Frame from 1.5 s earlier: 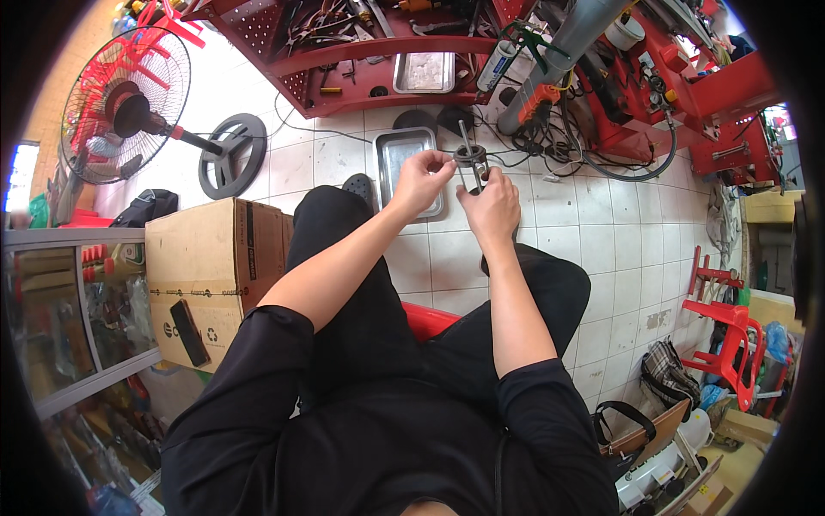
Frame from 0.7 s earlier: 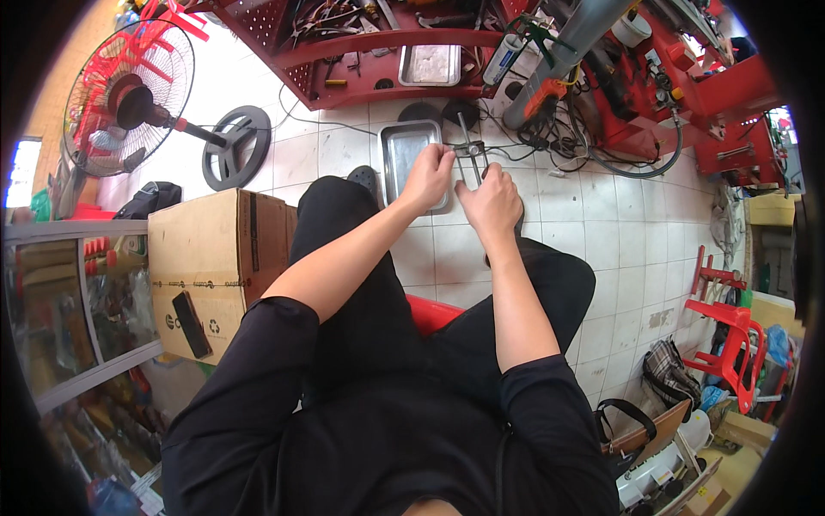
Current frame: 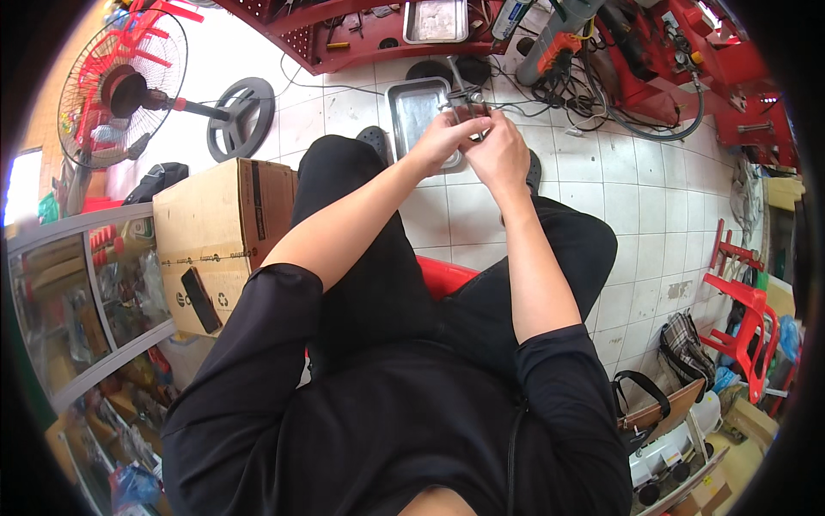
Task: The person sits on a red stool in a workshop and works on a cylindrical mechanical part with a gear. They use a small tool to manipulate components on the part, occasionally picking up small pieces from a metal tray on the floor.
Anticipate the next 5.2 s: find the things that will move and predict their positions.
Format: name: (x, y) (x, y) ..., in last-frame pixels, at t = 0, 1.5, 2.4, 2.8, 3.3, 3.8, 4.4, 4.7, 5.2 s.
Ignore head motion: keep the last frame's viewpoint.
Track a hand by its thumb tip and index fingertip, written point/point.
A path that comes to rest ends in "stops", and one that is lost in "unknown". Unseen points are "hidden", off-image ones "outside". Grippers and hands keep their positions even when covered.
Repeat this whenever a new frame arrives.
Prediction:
cylindrical metal part with gear: (469, 114) (399, 47) (385, 39) (385, 38) (387, 37) (388, 38) (388, 39) (389, 36) (415, 51)
rectangular metal tray: (421, 123) (433, 123) (420, 100) stops
left hand: (487, 120)/(490, 114) (386, 18)/(393, 25) (365, 16)/(374, 22) (365, 14)/(376, 21) (367, 14)/(380, 19) (369, 15)/(383, 20) (367, 15)/(383, 21) (368, 13)/(383, 20) (431, 28)/(429, 32)
right hand: (466, 132)/(485, 122) (458, 157)/(455, 159) (439, 167)/(441, 162) (440, 162)/(440, 165) (443, 162)/(443, 162) (442, 139)/(441, 143) (437, 158)/(438, 157) (437, 162)/(438, 165) (447, 89)/(453, 90)

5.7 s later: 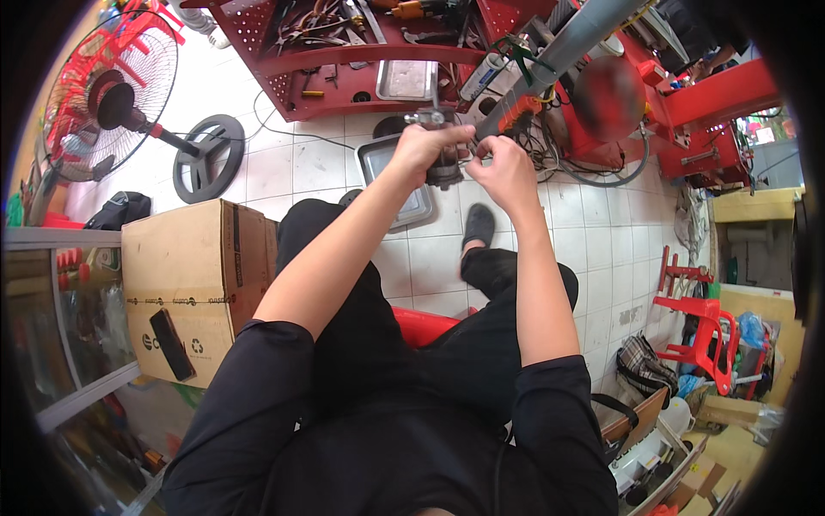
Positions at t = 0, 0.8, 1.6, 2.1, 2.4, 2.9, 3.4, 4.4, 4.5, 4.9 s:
cylindrical metal part with gear: (440, 148) (439, 159) stops
small metal wrench: (470, 159) (468, 142) (472, 147) (475, 146) (473, 144) (474, 146) (473, 149) (476, 148) stops
left hand: (469, 133)/(460, 134) (454, 142)/(451, 143) (458, 144)/(455, 146) (459, 146)/(457, 146) (459, 144)/(456, 147) (461, 146)/(458, 149) stops
right hand: (476, 162)/(484, 157) (496, 149)/(479, 138) (490, 146)/(488, 147) (492, 145)/(488, 141) (490, 144)/(485, 139) (488, 144)/(482, 140) (482, 149)/(477, 146) (484, 144)/(482, 145) (485, 144)/(483, 150) (505, 134)/(490, 148)

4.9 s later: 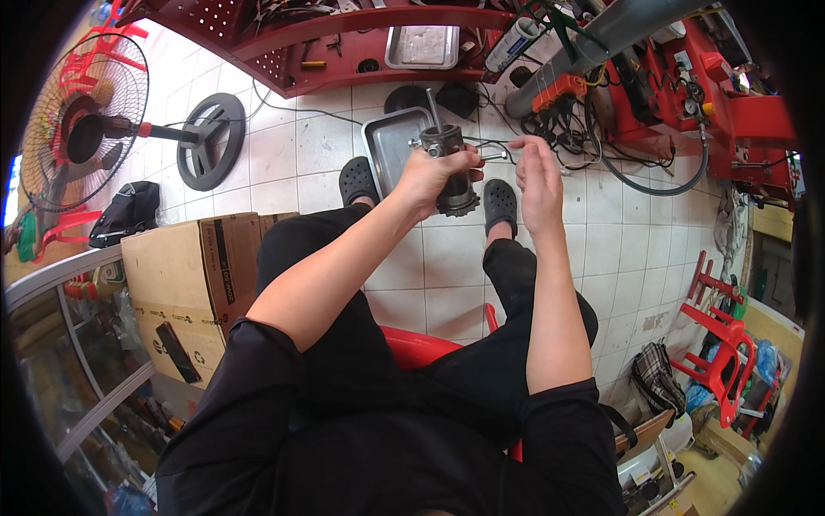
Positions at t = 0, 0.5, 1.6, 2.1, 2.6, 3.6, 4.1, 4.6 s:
cylindrical metal part with gear: (450, 172) (448, 167) (444, 163) (444, 161) stops
small metal wrench: (498, 156) (488, 146) (487, 151) (486, 155) (481, 157) (480, 147) (477, 148) (483, 155)
left hand: (476, 157)/(471, 151) (471, 149)/(467, 146) (472, 150)/(466, 146) (469, 147)/(464, 144) (468, 145)/(461, 139) (464, 139)/(457, 134) (459, 136)/(452, 132) (468, 144)/(459, 137)
right hand: (533, 142)/(511, 157) (532, 146)/(511, 159) (527, 143)/(506, 168) (514, 150)/(495, 162) (492, 167)/(485, 168) (502, 182)/(495, 156) (498, 186)/(489, 160) (492, 168)/(490, 169)

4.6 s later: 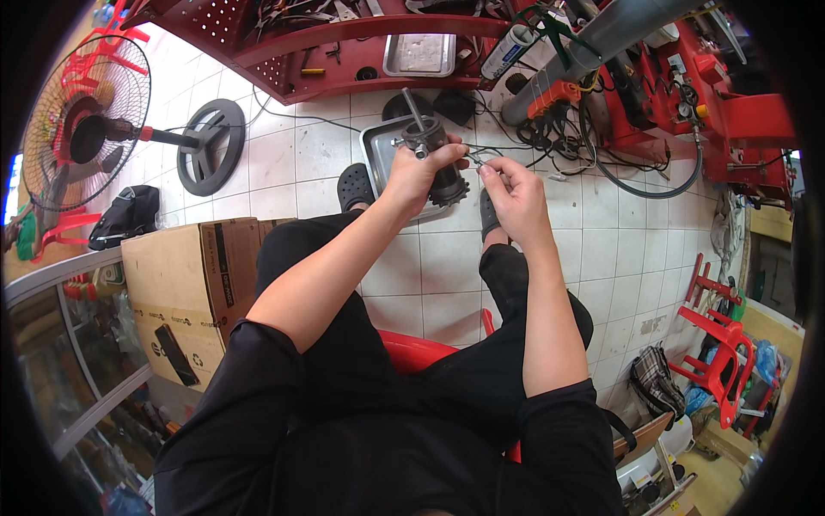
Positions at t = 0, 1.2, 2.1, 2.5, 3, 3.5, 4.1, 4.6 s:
cylindrical metal part with gear: (437, 163) (446, 174) stops
small metal wrench: (477, 160) (496, 146) (505, 146) (499, 144) (489, 146) (499, 145) (499, 143) (489, 148)
left hand: (462, 149)/(454, 142) (458, 152)/(474, 137) stops
right hand: (485, 172)/(484, 173) (507, 156)/(498, 169) (512, 156)/(504, 164) (509, 155)/(501, 166) (502, 156)/(498, 167) (506, 153)/(501, 164) (510, 153)/(504, 163) (503, 157)/(498, 166)

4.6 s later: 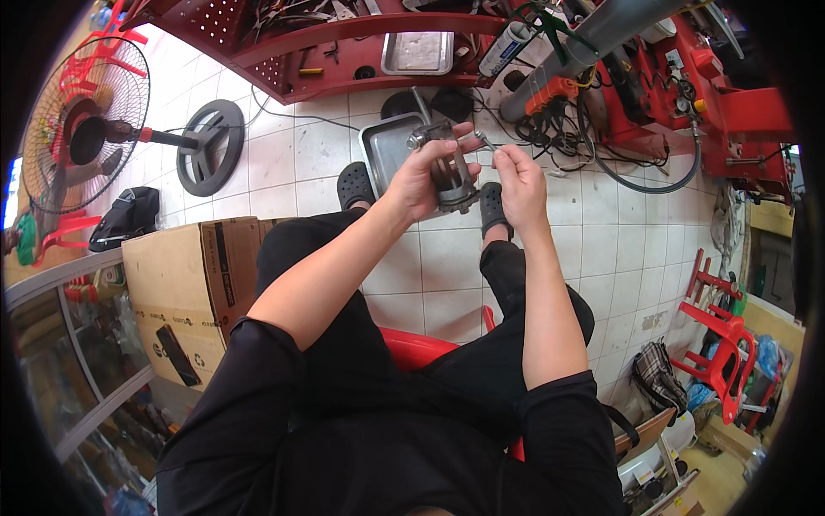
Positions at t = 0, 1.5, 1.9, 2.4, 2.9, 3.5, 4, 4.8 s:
cylindrical metal part with gear: (446, 168) (444, 171) (461, 169) (468, 173) (466, 173) (455, 182) (452, 180) (463, 176)
small metal wrench: (487, 143) (475, 160) (518, 141) hidden hidden (520, 155) (522, 165) (497, 165)
left hand: (454, 143)/(468, 130) (465, 151)/(463, 140) (483, 182)/(475, 166) (477, 193)/(476, 172) (479, 194)/(476, 173) (481, 177)/(475, 167) (476, 170)/(470, 159) (459, 160)/(477, 157)
right hand: (501, 152)/(496, 161) (481, 169)/(489, 174) (521, 155)/(515, 163) (503, 163)/(492, 163) (498, 166)/(488, 159) (536, 163)/(529, 178) (521, 150)/(519, 163) (483, 161)/(482, 161)

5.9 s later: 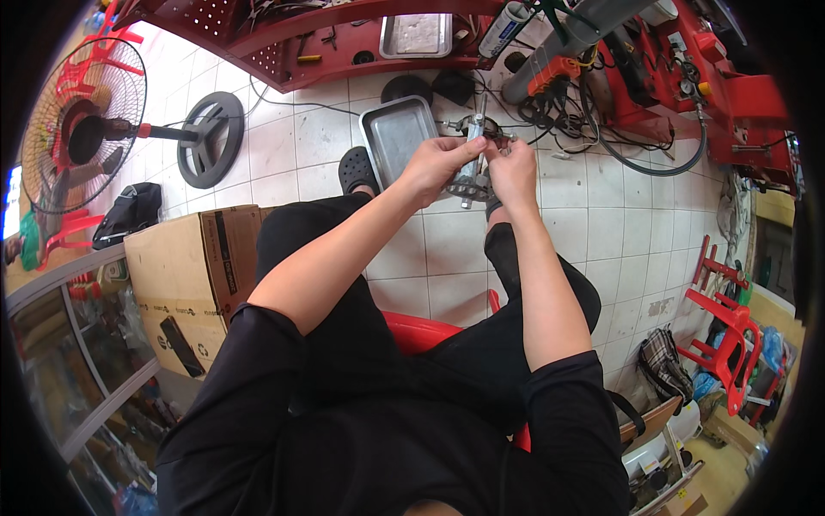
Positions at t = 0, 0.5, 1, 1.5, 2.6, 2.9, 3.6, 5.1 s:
cylindrical metal part with gear: (474, 160) (464, 145) (455, 150) (466, 151) (454, 132) (466, 139) (473, 141) (468, 149)
left hand: (478, 138)/(481, 153) (466, 120)/(469, 140) (467, 138)/(444, 125) (462, 152)/(457, 137) (473, 135)/(466, 115) (471, 134)/(476, 117) (469, 134)/(471, 133) (470, 134)/(472, 140)
right hand: (485, 139)/(493, 146) (487, 144)/(478, 144) (474, 145)/(464, 139) (466, 153)/(454, 147) (487, 133)/(474, 126) (493, 129)/(485, 126) (485, 132)/(479, 136) (483, 135)/(481, 140)

